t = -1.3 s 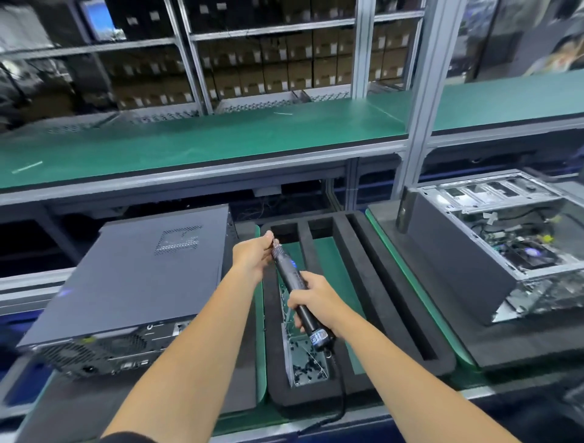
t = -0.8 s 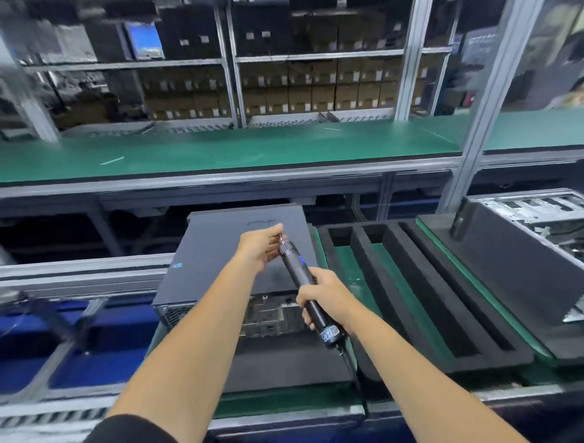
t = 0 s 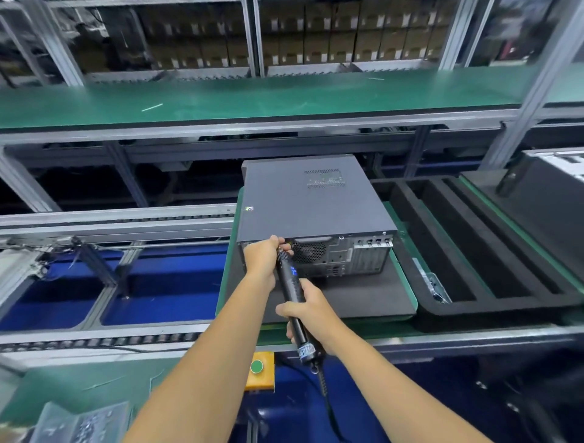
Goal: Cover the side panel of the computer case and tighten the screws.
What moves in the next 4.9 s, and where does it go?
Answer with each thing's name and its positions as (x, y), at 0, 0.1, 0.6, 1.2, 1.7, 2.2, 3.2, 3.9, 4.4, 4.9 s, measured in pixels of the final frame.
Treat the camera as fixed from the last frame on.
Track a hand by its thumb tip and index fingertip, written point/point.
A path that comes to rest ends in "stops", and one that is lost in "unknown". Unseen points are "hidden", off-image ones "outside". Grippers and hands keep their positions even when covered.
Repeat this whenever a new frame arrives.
black corded electric screwdriver: (295, 301) (298, 307) (303, 310) (303, 308) (299, 305) (296, 304) (312, 261) (411, 198) (394, 224) (384, 245)
left hand: (276, 238)/(285, 242) (278, 244)/(287, 246) (288, 249)/(295, 248) (285, 246)/(293, 247) (283, 245)/(291, 247) (281, 246)/(290, 246) (290, 196)/(302, 204) (398, 152)/(402, 171) (395, 185)/(389, 182) (383, 213)/(380, 211)
right hand: (274, 309)/(281, 290) (278, 317)/(284, 294) (285, 321)/(293, 300) (285, 318)/(292, 296) (283, 313)/(290, 296) (278, 310)/(288, 291) (293, 269)/(298, 252) (400, 195)/(400, 192) (389, 204)/(382, 205) (379, 227)/(375, 228)

